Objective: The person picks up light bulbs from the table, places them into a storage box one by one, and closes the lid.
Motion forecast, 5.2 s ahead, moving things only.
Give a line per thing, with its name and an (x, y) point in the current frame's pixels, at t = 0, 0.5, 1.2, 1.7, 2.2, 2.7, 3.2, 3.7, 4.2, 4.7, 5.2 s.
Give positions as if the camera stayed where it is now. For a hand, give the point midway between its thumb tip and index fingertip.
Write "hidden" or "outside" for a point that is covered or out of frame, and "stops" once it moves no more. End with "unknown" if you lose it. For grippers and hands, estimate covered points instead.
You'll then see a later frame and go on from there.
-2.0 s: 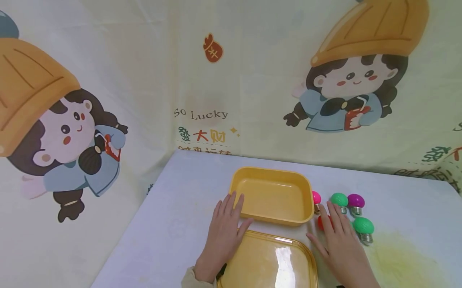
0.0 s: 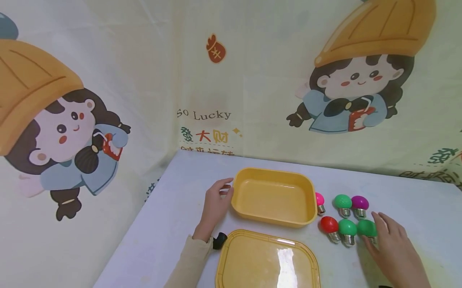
green light bulb: (367, 230) (369, 230) (368, 229) (371, 228) (369, 221) (357, 217) (337, 211) (314, 202) (301, 196) (286, 191) (272, 188)
right hand: (372, 230) (374, 231) (370, 231) (372, 230) (370, 225) (357, 220) (336, 213) (314, 201) (300, 196) (284, 192) (270, 190)

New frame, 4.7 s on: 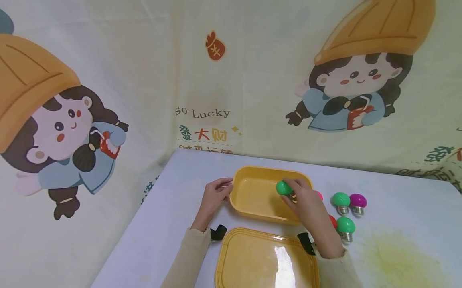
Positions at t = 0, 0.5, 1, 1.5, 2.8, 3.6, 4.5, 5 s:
green light bulb: (286, 190) (272, 187) (261, 182) (255, 182) (247, 183) stops
right hand: (283, 190) (269, 188) (258, 185) (253, 184) (247, 183) (245, 183) (250, 182) (258, 182)

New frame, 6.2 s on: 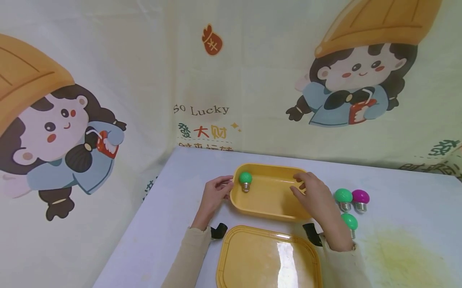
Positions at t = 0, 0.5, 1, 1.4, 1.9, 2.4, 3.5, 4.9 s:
green light bulb: (350, 223) (350, 223) (350, 223) (350, 223) (350, 223) (348, 224) (348, 213) (318, 195)
right hand: (295, 185) (314, 191) (333, 198) (346, 206) (351, 212) (347, 217) (348, 209) (315, 190)

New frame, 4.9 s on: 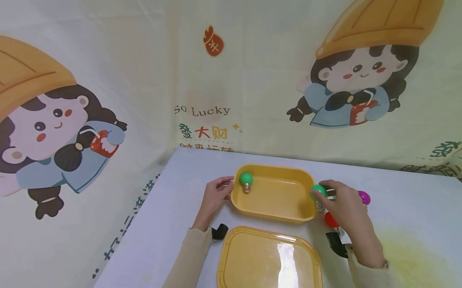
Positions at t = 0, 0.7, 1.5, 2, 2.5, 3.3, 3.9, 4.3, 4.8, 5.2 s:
green light bulb: (319, 196) (302, 191) (284, 184) (277, 181) (272, 178) (263, 179) (261, 182) stops
right hand: (316, 191) (299, 187) (282, 181) (275, 179) (269, 178) (262, 179) (259, 180) (259, 178) (263, 178) (268, 179)

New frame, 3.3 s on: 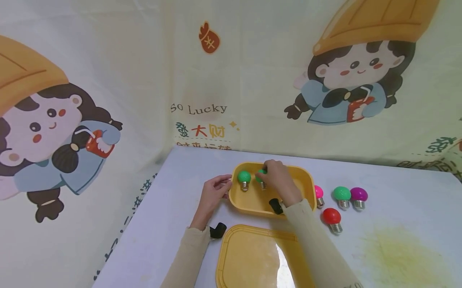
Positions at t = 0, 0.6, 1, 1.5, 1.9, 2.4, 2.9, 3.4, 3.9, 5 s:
right hand: (260, 177) (257, 178) (257, 176) (261, 176) (266, 177) (280, 183) (298, 189) (317, 198) (329, 211) (331, 220)

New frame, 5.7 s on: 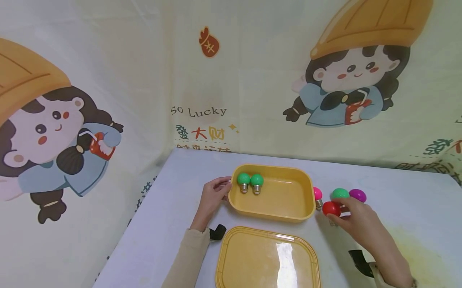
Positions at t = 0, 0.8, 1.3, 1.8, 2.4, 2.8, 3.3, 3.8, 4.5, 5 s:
red light bulb: (331, 211) (326, 200) (314, 194) (302, 190) (289, 187) (282, 186) (276, 183) (271, 183) stops
right hand: (330, 213) (325, 203) (314, 195) (304, 191) (289, 188) (281, 185) (275, 182) (271, 183) stops

